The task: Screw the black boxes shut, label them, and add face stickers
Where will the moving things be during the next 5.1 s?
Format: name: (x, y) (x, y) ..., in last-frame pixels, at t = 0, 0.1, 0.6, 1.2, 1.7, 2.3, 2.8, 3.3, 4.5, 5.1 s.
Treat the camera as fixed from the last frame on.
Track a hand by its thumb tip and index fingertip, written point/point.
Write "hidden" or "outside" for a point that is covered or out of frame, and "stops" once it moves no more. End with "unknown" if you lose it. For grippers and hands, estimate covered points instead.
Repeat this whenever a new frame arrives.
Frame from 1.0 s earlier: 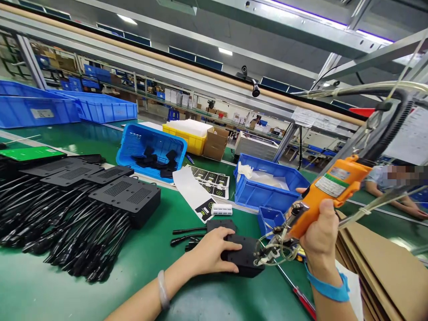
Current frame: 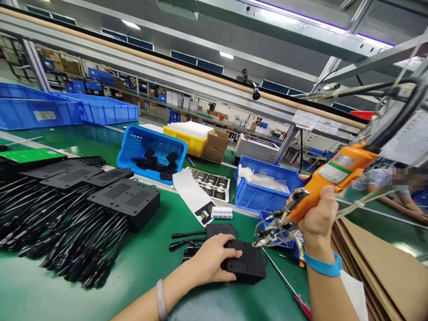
orange electric screwdriver: (326, 183) (318, 184) (318, 194) (314, 174) (293, 183) (336, 185) (313, 205) (342, 172) (332, 171) (294, 197)
right hand: (332, 183)/(301, 177) (321, 187)/(294, 181) (317, 203)/(293, 194) (319, 177)/(290, 172) (293, 189)/(274, 184) (339, 191)/(303, 184) (308, 215)/(285, 204) (356, 178)/(313, 163) (337, 178)/(299, 167) (292, 204)/(270, 194)

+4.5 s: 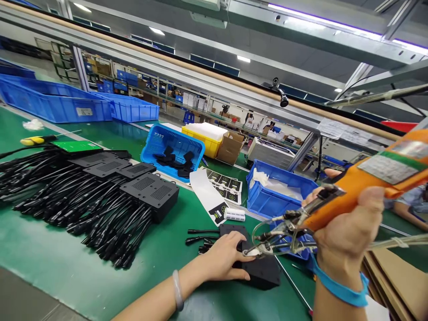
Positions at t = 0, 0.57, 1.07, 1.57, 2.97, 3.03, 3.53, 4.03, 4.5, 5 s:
orange electric screwdriver: (368, 183) (321, 206) (366, 217) (374, 210) (346, 199) (339, 201) (331, 206) (321, 201) (312, 196) (353, 206)
black box with cables: (258, 264) (257, 266) (252, 252) (236, 232) stops
left hand: (251, 285)/(254, 260) (251, 284)/(248, 260) (242, 263)/(246, 231) (238, 251)/(241, 228) (240, 291)/(253, 259) (240, 292)/(253, 259) (234, 291)/(253, 258) (236, 293)/(253, 258) (237, 292)/(253, 258) (239, 290)/(254, 258)
right hand: (374, 190)/(328, 176) (318, 212)/(293, 200) (382, 225)/(328, 201) (384, 217)/(339, 201) (352, 204)/(320, 193) (342, 205)/(314, 194) (331, 214)/(306, 201) unknown

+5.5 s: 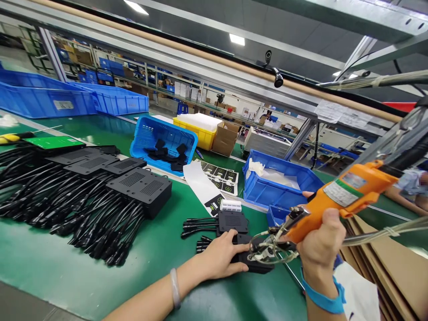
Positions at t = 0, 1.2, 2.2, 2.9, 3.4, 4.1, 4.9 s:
orange electric screwdriver: (332, 201) (300, 179) hidden (325, 211) (368, 198) (351, 232) (320, 195)
black box with cables: (253, 253) (253, 255) (253, 253) (250, 252) (234, 221) stops
left hand: (247, 273)/(251, 248) (247, 272)/(253, 246) (247, 274)/(248, 246) (245, 274)/(246, 246) (237, 246)/(238, 232) (241, 274)/(245, 250) (237, 275)/(245, 246)
right hand: (330, 208)/(304, 197) (298, 182)/(278, 176) unknown

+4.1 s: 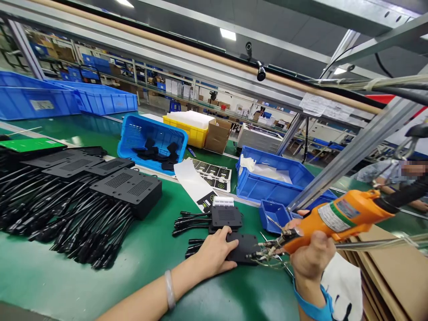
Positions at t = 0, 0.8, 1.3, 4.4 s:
orange electric screwdriver: (331, 220) (304, 187) (309, 194) (290, 182)
black box with cables: (241, 249) (242, 249) (243, 250) (252, 255)
left hand: (233, 268)/(237, 245) (228, 270)/(237, 241) (230, 270)/(238, 241) (245, 272)/(247, 246)
right hand: (313, 226)/(299, 212) (302, 190)/(285, 185) (305, 199)/(288, 192) (285, 187)/(272, 182)

